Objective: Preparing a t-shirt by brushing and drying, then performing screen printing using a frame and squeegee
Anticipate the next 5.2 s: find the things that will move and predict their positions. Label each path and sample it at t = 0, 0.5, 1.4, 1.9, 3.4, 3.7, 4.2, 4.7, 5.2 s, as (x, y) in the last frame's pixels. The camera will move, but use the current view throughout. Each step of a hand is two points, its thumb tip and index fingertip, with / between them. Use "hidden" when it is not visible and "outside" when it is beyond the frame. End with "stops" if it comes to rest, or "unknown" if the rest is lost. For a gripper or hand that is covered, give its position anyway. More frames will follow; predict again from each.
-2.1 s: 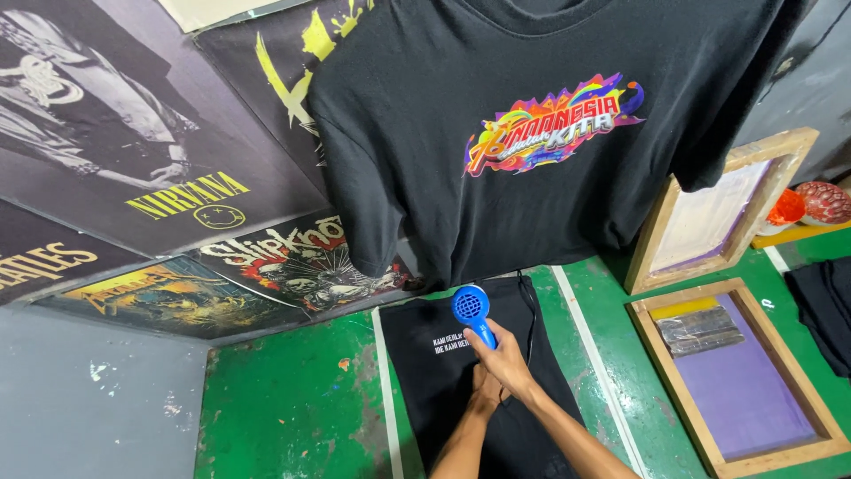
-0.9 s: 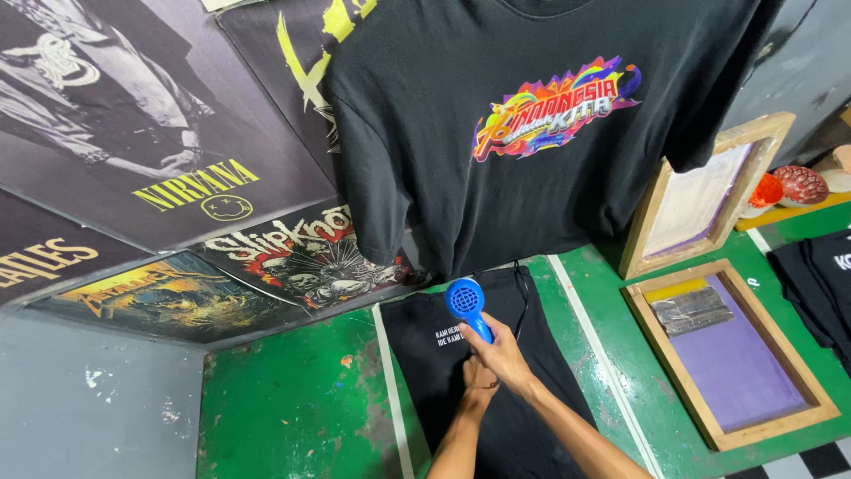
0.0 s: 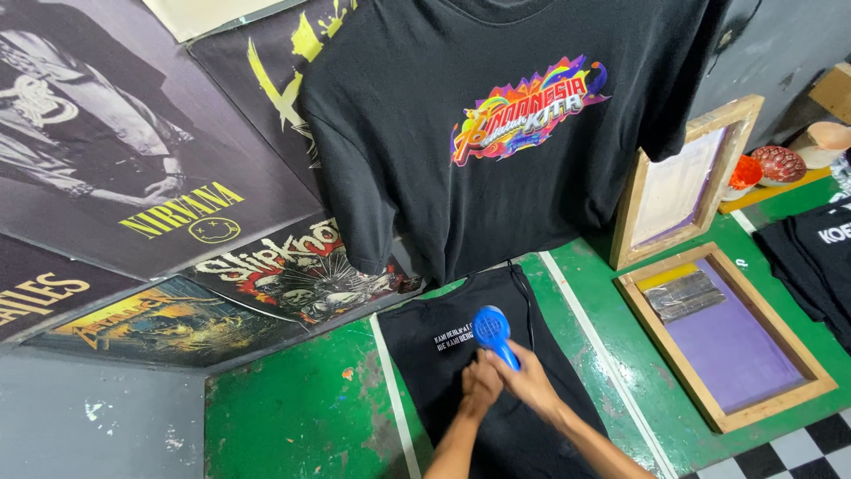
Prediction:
blue hair dryer: (493, 333) (488, 338) (480, 302) (540, 383) (469, 339) (438, 312) (520, 393) (446, 328) (488, 375)
left hand: (494, 359)/(481, 347) (471, 343)/(457, 330) (502, 360)/(489, 349) (455, 336)/(440, 338) (464, 358)/(460, 353) (463, 360)/(459, 358) (439, 340)/(424, 345) (470, 361)/(464, 355) (450, 338)/(437, 343)
right hand: (488, 354)/(486, 357) (483, 360)/(479, 357) (473, 323)/(488, 335) (537, 403)/(533, 403) (466, 362)/(461, 356) (436, 333)/(444, 341) (521, 416)/(518, 412) (446, 349)/(456, 361) (490, 396)/(497, 406)

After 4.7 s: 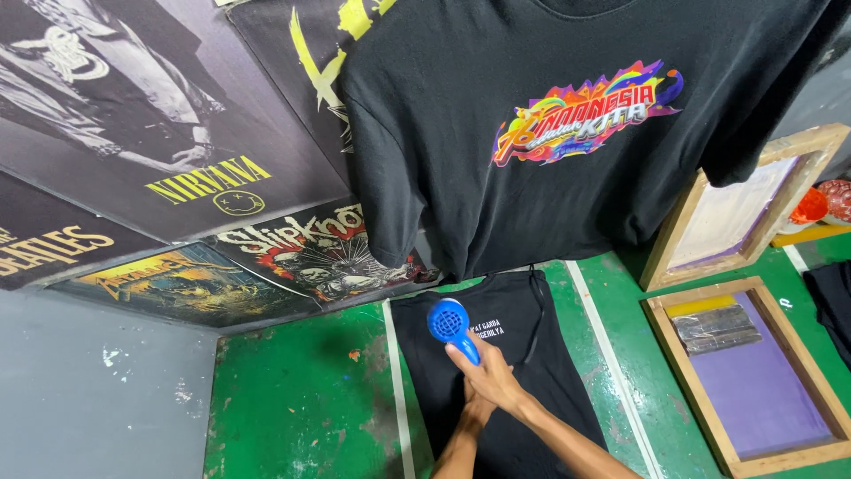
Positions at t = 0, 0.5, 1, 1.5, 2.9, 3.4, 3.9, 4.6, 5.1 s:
blue hair dryer: (452, 326) (489, 377) (503, 376) (459, 326) (488, 379) (474, 377) (441, 320) (497, 396) (447, 332)
left hand: (473, 357)/(468, 349) (455, 331)/(442, 334) (470, 344)/(455, 343) (465, 354)/(456, 350) (463, 343)/(449, 340) (462, 347)/(450, 348) (482, 375)/(474, 378) (461, 345)/(450, 346) (472, 353)/(456, 340)
right hand: (449, 347)/(458, 360) (488, 399)/(493, 409) (501, 396)/(503, 405) (457, 347)/(463, 357) (487, 399)/(487, 406) (473, 397)/(473, 400) (437, 340)/(448, 350) (496, 414)/(500, 422) (446, 354)/(449, 358)

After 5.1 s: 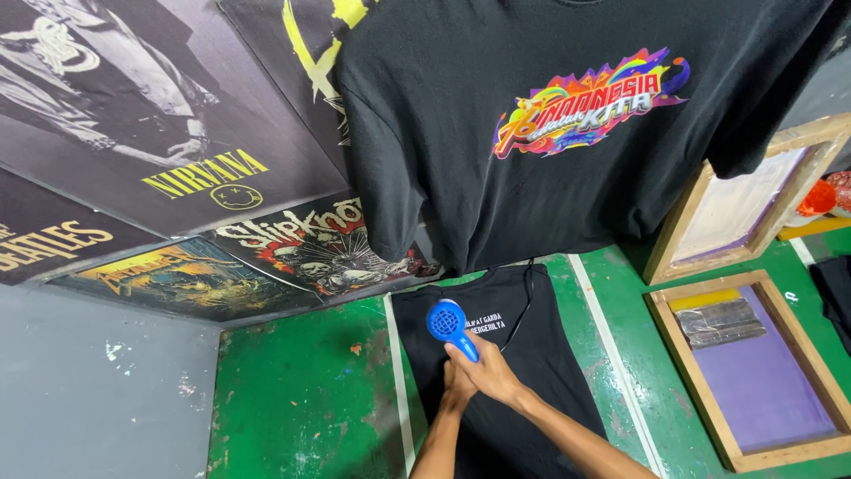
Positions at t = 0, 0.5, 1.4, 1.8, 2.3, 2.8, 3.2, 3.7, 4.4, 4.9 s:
blue hair dryer: (449, 326) (519, 399) (527, 392) (508, 356) (477, 319) (541, 393) (465, 320) (548, 368) (466, 319) (550, 391)
left hand: (475, 346)/(459, 333) (461, 332)/(450, 327) (454, 319)/(438, 314) (477, 330)/(464, 327) (476, 341)/(478, 352) (461, 320)/(444, 320) (477, 332)/(467, 329) (463, 315)/(447, 316) (487, 336)/(481, 330) (473, 315)/(460, 316)
right hand: (449, 347)/(452, 352) (517, 417)/(524, 430) (523, 412)/(522, 418) (503, 374)/(511, 386) (472, 340)/(482, 350) (537, 412)/(542, 425) (461, 341)/(473, 353) (541, 386)/(540, 399) (461, 339)/(471, 351) (542, 409)/(549, 421)

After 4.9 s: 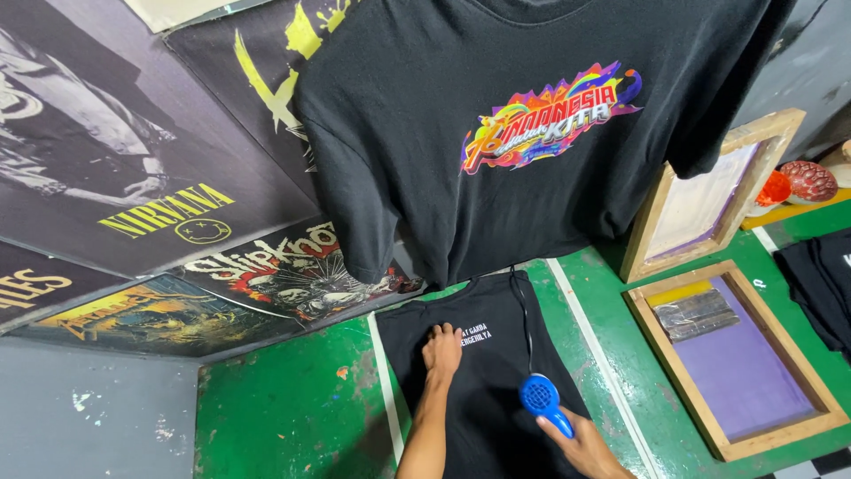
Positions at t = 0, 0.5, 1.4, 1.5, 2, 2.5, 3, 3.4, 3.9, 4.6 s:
blue hair dryer: (543, 400) (493, 341) (528, 391) (511, 365) (492, 318) (548, 406) (480, 320) (545, 392) (511, 350) (549, 402)
left hand: (461, 328)/(447, 331) (484, 354)/(479, 347) (475, 334)/(460, 335) (488, 339)/(472, 337) (493, 346)/(487, 351) (465, 327)/(451, 328) (493, 352)/(488, 349) (470, 329)/(456, 329) (484, 344)/(480, 336) (465, 323)/(452, 323)
right hand: (537, 420)/(544, 432) (487, 361)/(493, 371) (524, 409)/(532, 421) (507, 383)/(518, 397) (483, 333)/(495, 349) (544, 424)/(543, 432) (477, 341)/(489, 347) (538, 411)/(544, 424) (505, 370)/(507, 381) (544, 420)/(550, 434)

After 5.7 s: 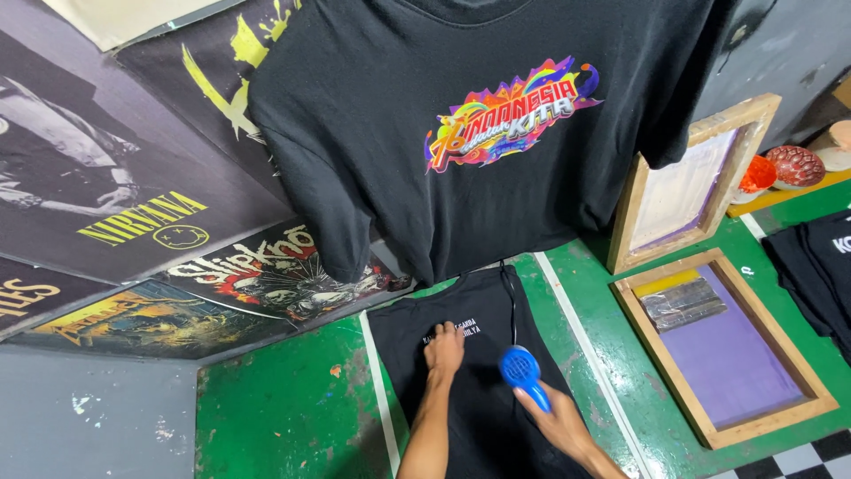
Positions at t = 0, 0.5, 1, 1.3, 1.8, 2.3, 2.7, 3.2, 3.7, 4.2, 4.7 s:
blue hair dryer: (523, 374) (520, 373) (443, 314) (507, 367) (501, 358) (459, 315) (534, 400) (445, 327) (475, 351) (511, 386) (435, 321)
left hand: (462, 327)/(451, 329) (464, 336)/(452, 335) (458, 334)/(441, 331) (463, 328)/(452, 327) (474, 341)/(465, 338) (470, 346)/(464, 342) (440, 331)/(425, 331) (477, 353)/(472, 343) (454, 342)/(445, 340) (451, 342)/(438, 339) (458, 353)/(455, 347)
right hand: (516, 392)/(524, 404) (513, 391)/(521, 405) (448, 344)/(462, 356) (501, 387)/(510, 401) (497, 377)/(504, 389) (450, 337)/(464, 351) (526, 419)/(534, 430) (444, 348)/(452, 355) (472, 373)/(476, 381) (505, 403)/(516, 418) (431, 342)/(446, 357)

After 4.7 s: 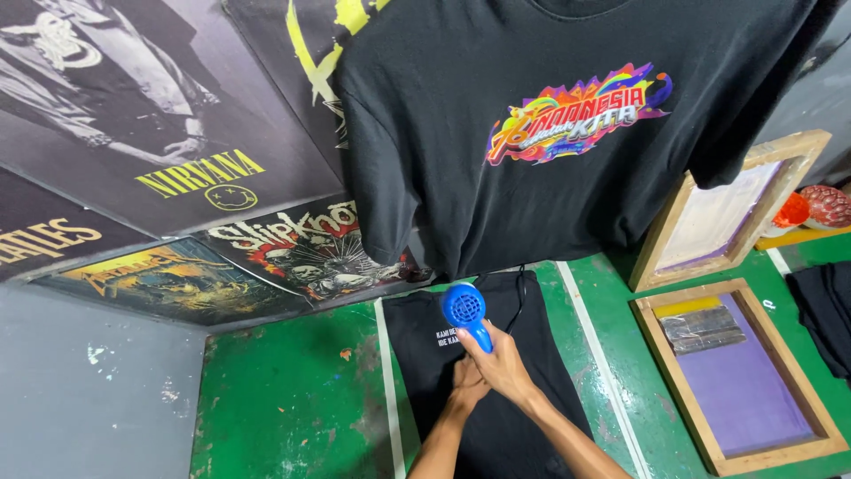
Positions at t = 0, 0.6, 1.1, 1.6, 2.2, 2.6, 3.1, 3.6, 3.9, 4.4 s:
blue hair dryer: (467, 313) (539, 404) (459, 320) (548, 413) (451, 314) (480, 352) (516, 381) (447, 325) (510, 395) (464, 341)
left hand: (470, 350)/(468, 345) (461, 332)/(446, 329) (486, 356)/(481, 357) (458, 330)/(445, 329) (468, 345)/(462, 343) (453, 338)/(448, 337) (472, 341)/(461, 339) (471, 343)/(458, 341) (446, 331)/(430, 328) (474, 361)/(470, 364)
right hand: (461, 333)/(474, 348) (531, 420)/(543, 438) (456, 341)/(473, 356) (540, 428)/(554, 445) (447, 335)/(462, 347) (476, 370)/(484, 381) (510, 400)/(518, 414) (444, 346)/(453, 355) (504, 413)/(516, 428) (460, 359)/(467, 371)

